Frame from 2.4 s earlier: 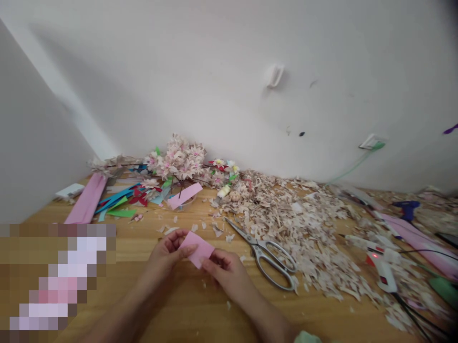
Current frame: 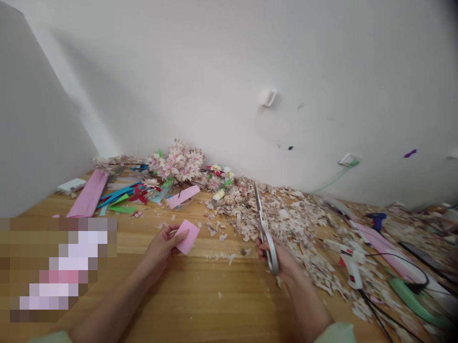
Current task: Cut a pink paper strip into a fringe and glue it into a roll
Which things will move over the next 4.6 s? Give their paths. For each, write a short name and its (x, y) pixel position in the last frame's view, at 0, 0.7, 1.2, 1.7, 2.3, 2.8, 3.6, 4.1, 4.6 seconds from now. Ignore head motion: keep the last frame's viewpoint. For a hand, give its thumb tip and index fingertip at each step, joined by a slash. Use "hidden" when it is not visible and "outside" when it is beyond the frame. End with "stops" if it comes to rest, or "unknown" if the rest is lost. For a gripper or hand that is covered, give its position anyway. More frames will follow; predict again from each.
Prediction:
small folded pink paper: (187, 236) (173, 223) (173, 224) (176, 227) (179, 229) (179, 229) (204, 253) (194, 251) (186, 241)
large silver scissors: (265, 232) (224, 253) (224, 264) (225, 261) (227, 256) (228, 256) (229, 235) (236, 235) (225, 250)
left hand: (189, 232)/(184, 226) (175, 219)/(172, 214) (174, 220)/(171, 216) (179, 223)/(172, 216) (182, 226)/(173, 215) (183, 226)/(174, 216) (209, 251)/(203, 241) (204, 249)/(206, 251) (196, 241)/(198, 240)
right hand: (258, 242)/(260, 238) (243, 250)/(224, 280) (241, 258)/(229, 303) unknown

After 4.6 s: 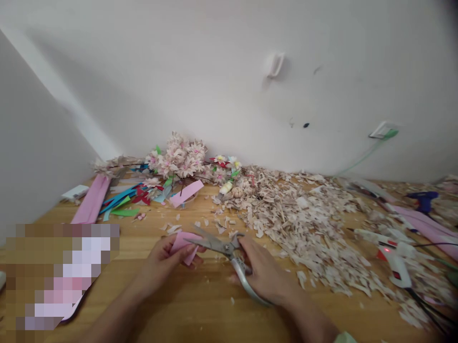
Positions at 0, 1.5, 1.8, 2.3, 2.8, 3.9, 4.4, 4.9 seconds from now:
left hand: (197, 246)/(201, 243) (198, 252)/(201, 250) (198, 252)/(200, 251) (198, 250)/(201, 249) (198, 251)/(202, 249) (198, 250)/(202, 250) (198, 250)/(200, 250) (197, 252)/(198, 252)
right hand: (235, 271)/(238, 255) (231, 277)/(241, 259) (232, 277)/(242, 260) (233, 280)/(241, 259) stops

